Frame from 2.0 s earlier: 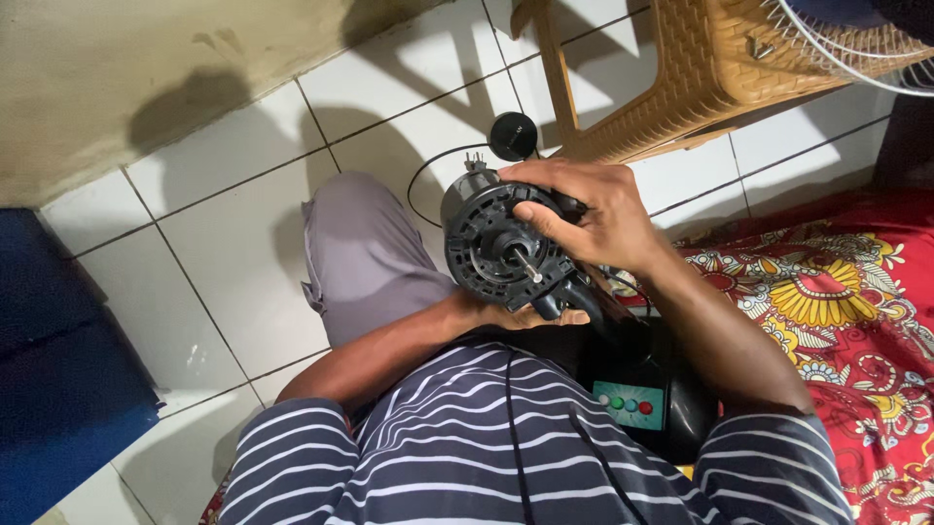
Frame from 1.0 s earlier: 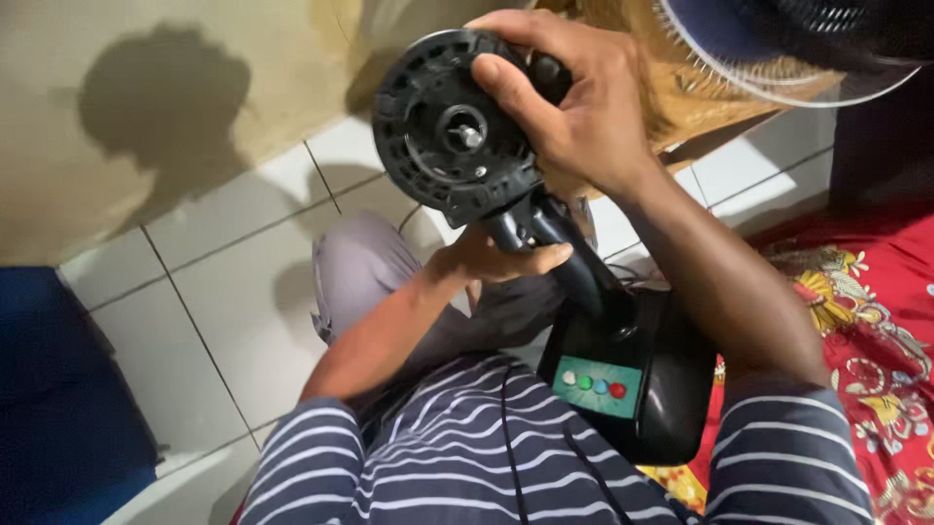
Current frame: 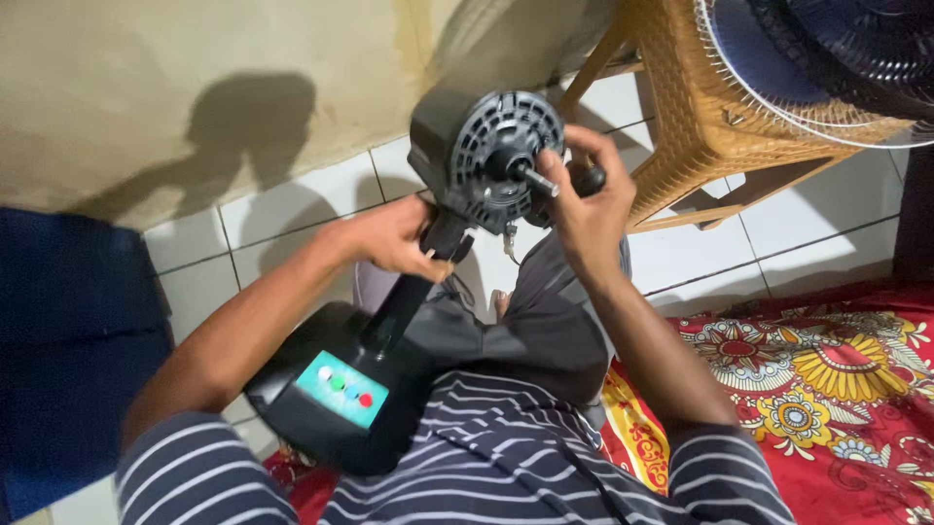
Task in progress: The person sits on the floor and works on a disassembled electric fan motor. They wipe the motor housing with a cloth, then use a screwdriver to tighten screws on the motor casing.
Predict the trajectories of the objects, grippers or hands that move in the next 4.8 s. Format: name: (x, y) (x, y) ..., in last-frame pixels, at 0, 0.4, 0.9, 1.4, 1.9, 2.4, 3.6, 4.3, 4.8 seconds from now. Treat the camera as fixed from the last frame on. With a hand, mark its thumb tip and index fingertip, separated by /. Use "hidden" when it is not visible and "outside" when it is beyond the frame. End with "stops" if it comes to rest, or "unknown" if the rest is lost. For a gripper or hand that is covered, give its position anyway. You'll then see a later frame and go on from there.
black fan body with motor and base: (447, 233) (452, 248) (433, 228) (396, 220) (394, 236) (386, 247) (396, 257) stops
black-handled screwdriver: (587, 179) (594, 227) (575, 235) (543, 248) (545, 243) (541, 248) (585, 245) (551, 264) hidden
left hand: (444, 275)/(442, 260) (443, 288)/(442, 263) (440, 270)/(433, 208) (414, 251)/(393, 201) (429, 256)/(392, 219) (426, 274)/(389, 231) (431, 279)/(395, 241) stops
right hand: (541, 140)/(557, 119) (555, 193)/(578, 182) (539, 204)/(563, 205) (501, 223)/(528, 209) (500, 251)/(530, 194) (508, 239)/(526, 205) (556, 227)/(555, 204) (517, 244)/(519, 228) (518, 256)/(505, 227)

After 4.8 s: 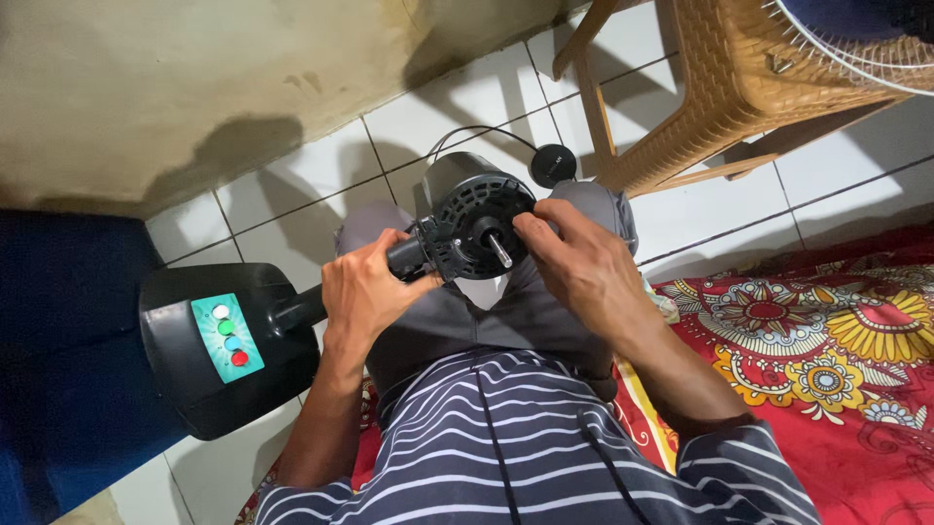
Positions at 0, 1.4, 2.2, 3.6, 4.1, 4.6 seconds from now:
black-handled screwdriver: hidden (590, 230) (546, 236) (536, 234) (545, 232) (538, 245)
right hand: (536, 247)/(519, 219) (603, 234)/(620, 221) (550, 255)/(567, 245) (566, 267)/(551, 238) (564, 262)/(571, 228) (541, 272)/(565, 245)

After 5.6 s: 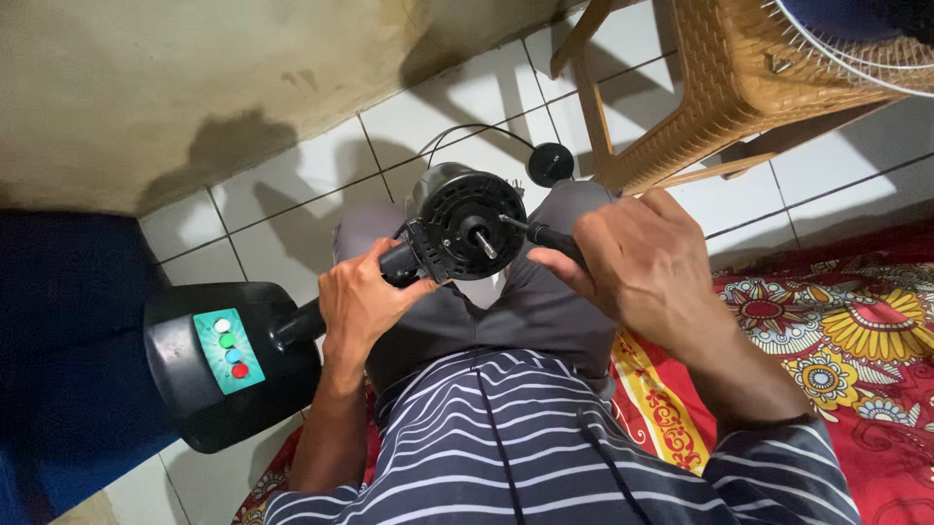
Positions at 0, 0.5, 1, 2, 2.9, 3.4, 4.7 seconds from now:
black-handled screwdriver: (550, 239) (534, 234) (546, 242) (536, 249) (530, 236) (551, 227) (544, 228)
small silver screw: (502, 217) (500, 212) (499, 206) (495, 206) (500, 200) (486, 190) (497, 204)
left hand: (444, 279)/(398, 247) (451, 282)/(400, 245) (450, 270)/(401, 246) (448, 272)/(398, 247) (456, 265)/(403, 239) (449, 256)/(399, 236) (459, 266)/(409, 241)
right hand: (548, 260)/(587, 243) (534, 267)/(548, 240) (543, 263)/(565, 238) (532, 271)/(573, 266) (554, 283)/(545, 244) (550, 248)/(573, 214) (549, 261)/(563, 230)

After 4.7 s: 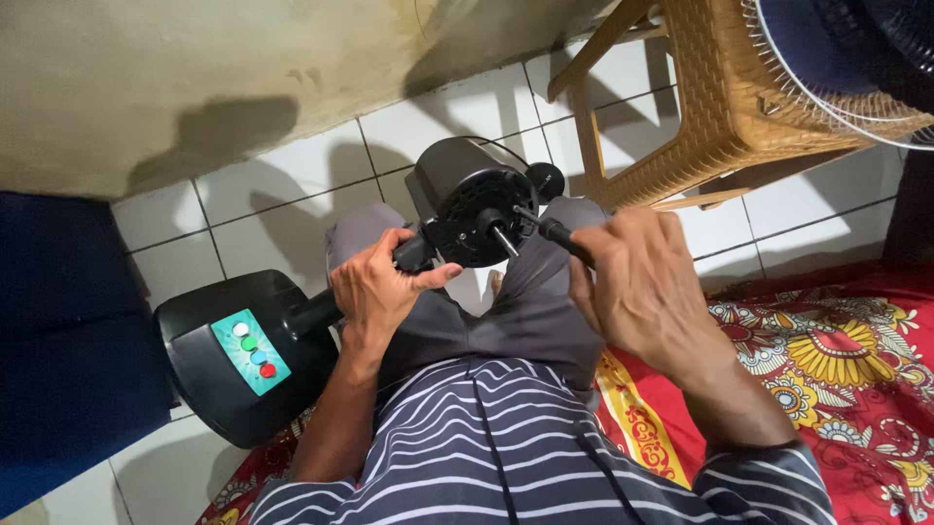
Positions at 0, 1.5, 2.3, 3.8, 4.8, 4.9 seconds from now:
black-handled screwdriver: (560, 235) (561, 233) (559, 229) (579, 228) (559, 232) (557, 229)
small silver screw: (515, 209) (515, 204) (514, 194) stops
right hand: (562, 267)/(581, 237) (563, 258)/(586, 226) (570, 262)/(584, 234) (584, 250)/(619, 232) (571, 269)/(583, 233) (563, 266)/(580, 230)

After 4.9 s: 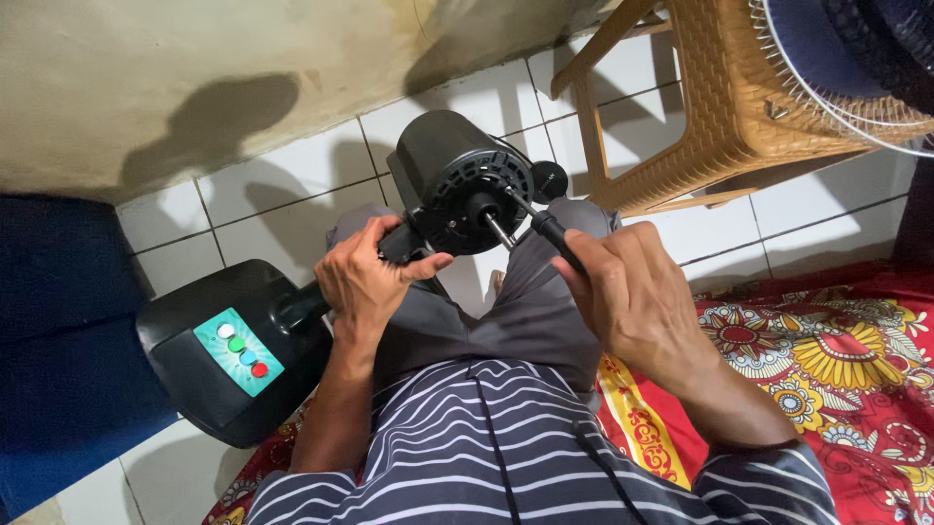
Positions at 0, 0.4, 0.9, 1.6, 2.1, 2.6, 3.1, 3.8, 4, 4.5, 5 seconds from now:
black fan body with motor and base: (400, 244) (399, 242) (401, 241) (402, 244) (403, 241) (401, 243) (404, 244) (432, 236) (437, 237) (459, 232) (482, 214)
black-handled screwdriver: (550, 230) (562, 232) (553, 238) (551, 234) (555, 234) (549, 236) (556, 242) (632, 271) (760, 250) (734, 178) (713, 185)
left hand: (452, 259)/(395, 230) (450, 256)/(394, 230) (453, 259)/(396, 231) (451, 259)/(395, 231) (450, 258)/(395, 232) (450, 260)/(398, 234) (452, 264)/(400, 234) (479, 262)/(425, 229) (485, 267)/(430, 233) (505, 268)/(449, 227) (522, 259)/(464, 209)
right hand: (558, 267)/(574, 233) (551, 255)/(595, 238) (549, 261)/(579, 245) (552, 258)/(576, 233) (548, 249)/(588, 237) (549, 260)/(571, 236) (540, 263)/(589, 265) (640, 260)/(676, 278) (736, 204)/(744, 235) (725, 147)/(742, 150) (717, 156)/(731, 128)

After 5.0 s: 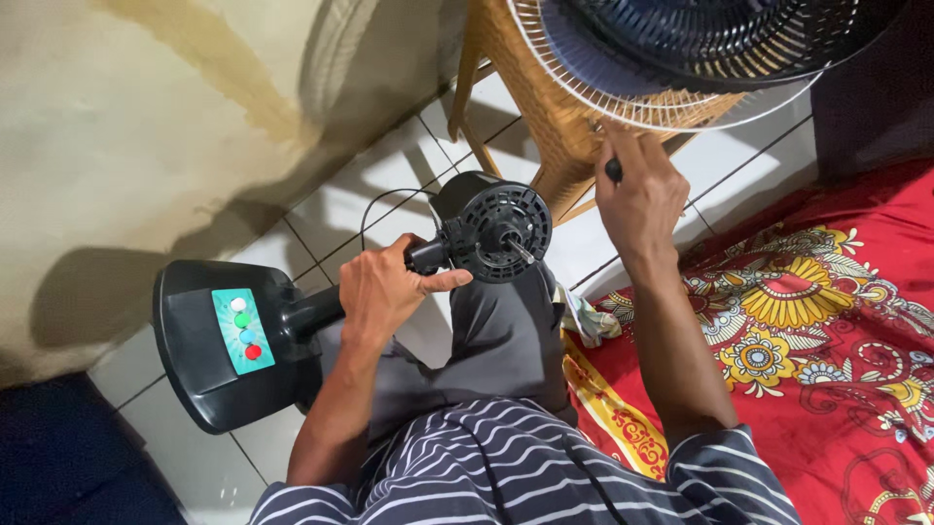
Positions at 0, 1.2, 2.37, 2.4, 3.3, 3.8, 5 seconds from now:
black fan body with motor and base: (428, 255) (419, 255) (399, 281) (399, 282) (398, 281) stops
black-handled screwdriver: (614, 169) (607, 203) (537, 272) (537, 273) (513, 278) (563, 256) (521, 279)
small silver screw: hidden hidden (495, 265) (494, 265) (476, 270) (470, 260) (458, 272)
left hand: (471, 284)/(413, 256) (465, 276)/(414, 251) (444, 296)/(395, 283) (444, 297)/(395, 283) (441, 296)/(394, 280) stops
right hand: (609, 144)/(609, 119) (585, 177)/(598, 167) (498, 274)/(499, 257) (497, 275)/(498, 258) (484, 278)/(486, 255) (537, 270)/(546, 241) (515, 297)/(525, 270)

